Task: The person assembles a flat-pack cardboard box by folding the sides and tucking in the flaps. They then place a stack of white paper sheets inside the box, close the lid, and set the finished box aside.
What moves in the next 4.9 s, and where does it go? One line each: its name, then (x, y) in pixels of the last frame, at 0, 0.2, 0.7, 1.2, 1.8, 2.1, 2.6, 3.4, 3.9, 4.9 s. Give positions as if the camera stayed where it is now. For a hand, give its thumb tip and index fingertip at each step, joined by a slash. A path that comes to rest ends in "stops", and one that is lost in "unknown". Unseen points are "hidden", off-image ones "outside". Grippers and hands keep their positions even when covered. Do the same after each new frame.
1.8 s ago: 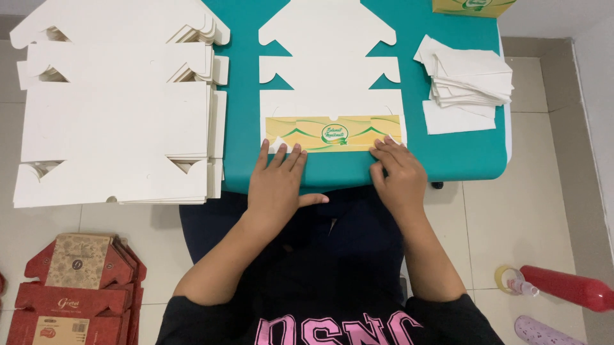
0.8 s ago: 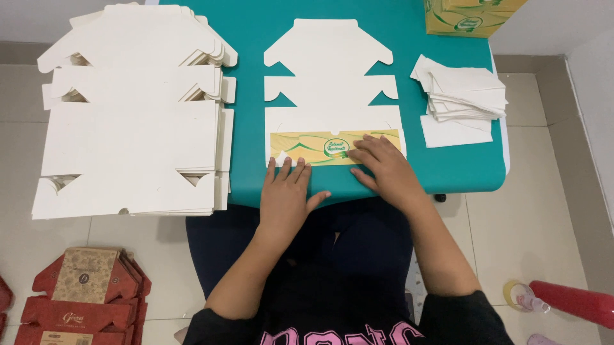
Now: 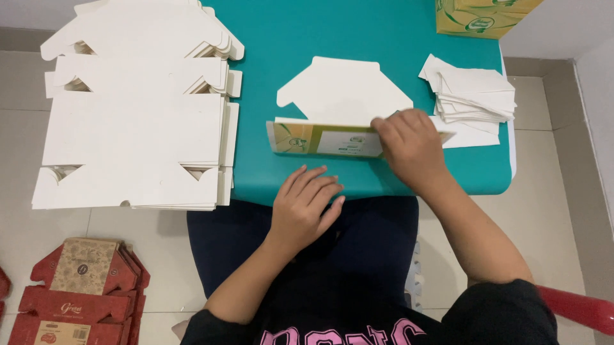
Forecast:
yellow-green and white flat-pack cardboard box: (347, 117) (348, 115) (346, 117) (348, 117) (349, 117) (349, 118) (354, 116) (360, 103) (343, 107) (345, 108)
left hand: (345, 199)/(344, 186) (355, 198)/(342, 160) (364, 203)/(339, 157) (359, 207)/(339, 157) (344, 201)/(320, 160) (345, 199)/(319, 161) (312, 149)/(277, 120) (300, 119)/(288, 103) (345, 194)/(326, 159) (338, 202)/(325, 161)
right hand: (378, 127)/(374, 120) (370, 96)/(369, 94) (362, 156)/(357, 149) (352, 166)/(346, 157) (330, 169)/(324, 157) (377, 168)/(371, 160) (382, 165)/(418, 129) (365, 168)/(366, 151) (344, 161)/(347, 150) (329, 163)/(329, 157)

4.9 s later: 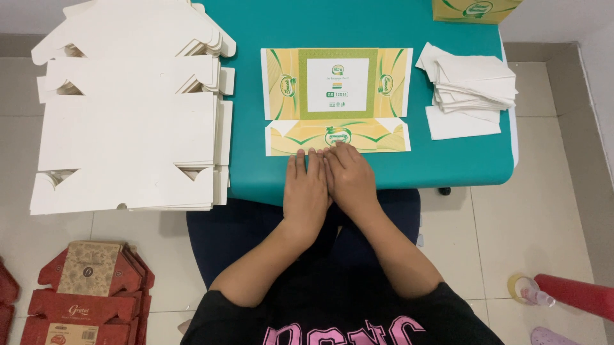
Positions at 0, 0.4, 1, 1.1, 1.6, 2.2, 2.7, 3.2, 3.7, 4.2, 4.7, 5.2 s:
yellow-green and white flat-pack cardboard box: (337, 101) (336, 100) (334, 92) (348, 76) (336, 96) (330, 104) (330, 103) (331, 106) (332, 104) (333, 105) (332, 96) (332, 98)
left hand: (334, 196)/(319, 156) (319, 186)/(296, 153) (318, 209)/(298, 158) (317, 208)/(298, 158) (261, 178)/(237, 151) (242, 155)/(247, 133) (258, 165)/(258, 141) (262, 157)/(261, 134) (260, 161)/(263, 133) (261, 161)/(262, 133) (262, 158)/(262, 133) (287, 156)/(282, 134)
right hand: (322, 158)/(323, 151) (378, 153)/(376, 150) (391, 95)/(390, 85) (413, 92)/(413, 80) (328, 147)/(309, 134) (274, 178)/(271, 150) (264, 162)/(266, 137) (273, 155)/(269, 140) (283, 171)/(279, 151) (280, 172)/(272, 154) (295, 122)/(292, 95) (290, 148)/(288, 136)

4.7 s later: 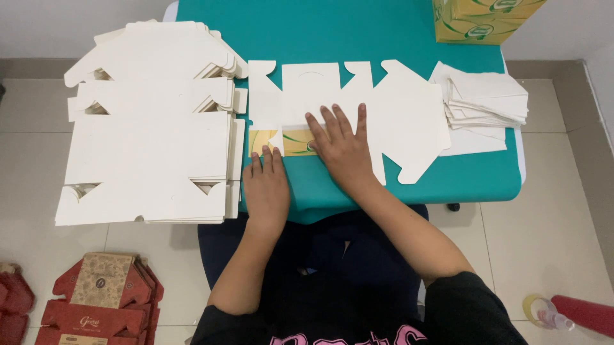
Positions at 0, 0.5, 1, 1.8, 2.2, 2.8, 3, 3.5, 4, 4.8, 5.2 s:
left hand: (276, 173)/(276, 149) (299, 171)/(294, 150) (310, 173)/(293, 150) (308, 172)/(294, 149) (338, 185)/(342, 151) (344, 176)/(350, 151) (343, 176)/(350, 151) (343, 176)/(352, 154) (347, 176)/(353, 156) (389, 191)/(385, 160) (403, 199)/(383, 162)
right hand: (308, 139)/(305, 113) (302, 163)/(300, 152) (339, 156)/(348, 152) (333, 170)/(320, 149) (341, 173)/(340, 154) (357, 188)/(353, 174) (354, 186)/(358, 173) (350, 189)/(357, 172) (370, 157)/(372, 140) (367, 192)/(369, 170) (404, 199)/(405, 172)

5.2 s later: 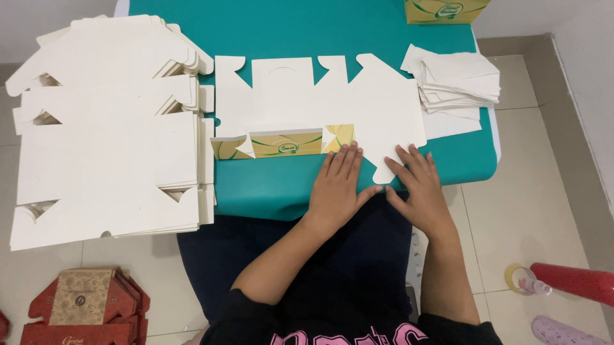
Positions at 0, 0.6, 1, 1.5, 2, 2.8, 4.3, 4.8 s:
left hand: (382, 189)/(360, 152) (386, 186)/(348, 150) (374, 171)/(350, 148) (378, 171)/(364, 145) (371, 169)/(365, 146) stops
right hand: (384, 188)/(383, 160) (381, 185)/(383, 158) (401, 154)/(418, 151) (385, 154)/(388, 142) (397, 156)/(397, 146) (400, 153)/(403, 147) (390, 117)/(399, 107) (389, 109)/(398, 94)

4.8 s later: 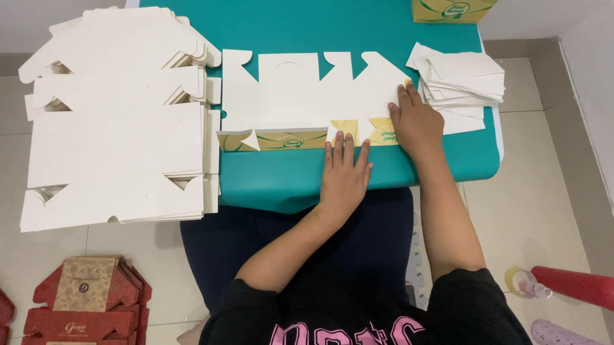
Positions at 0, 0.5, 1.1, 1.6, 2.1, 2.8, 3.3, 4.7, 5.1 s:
yellow-green and white flat-pack cardboard box: (318, 102) (321, 115) (336, 149) (317, 123) (303, 126) (309, 129) stops
left hand: (373, 164)/(367, 141) (386, 198)/(391, 168) (388, 217)/(397, 215) (242, 159)/(220, 137) (243, 178)/(237, 158) (220, 156)/(198, 135) (266, 179)/(240, 158) (301, 200)/(268, 158) (318, 209)/(270, 152)
right hand: (392, 105)/(402, 90) (399, 132)/(412, 118) (427, 179)/(415, 163) (319, 198)/(314, 190) (255, 179)/(247, 171) (261, 151)/(269, 130) (267, 176)/(246, 157) (296, 200)/(289, 165) (303, 160)/(302, 144)

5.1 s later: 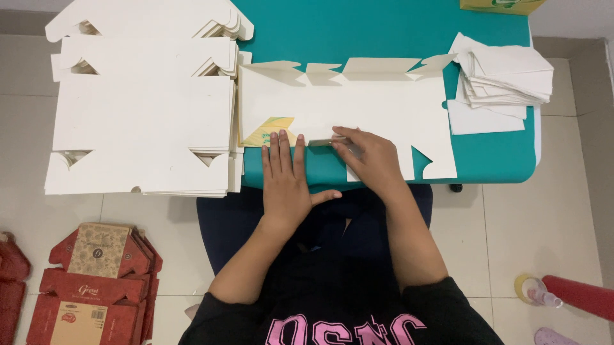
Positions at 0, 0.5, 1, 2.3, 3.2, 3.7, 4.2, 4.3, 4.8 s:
left hand: (344, 198)/(299, 136) (342, 191)/(311, 139) (338, 193)/(312, 140) (364, 195)/(341, 145) (372, 187)/(353, 141) (367, 186)/(351, 142) (368, 187)/(351, 142) (361, 186)/(353, 143) (374, 187)/(352, 141)
right hand: (333, 146)/(333, 130) (332, 137)/(336, 135) (328, 149)/(327, 141) (361, 182)/(356, 150) (391, 141)/(393, 131) (380, 154)/(377, 146) (377, 153)/(378, 143) (356, 154)/(356, 142) (404, 167)/(410, 147)

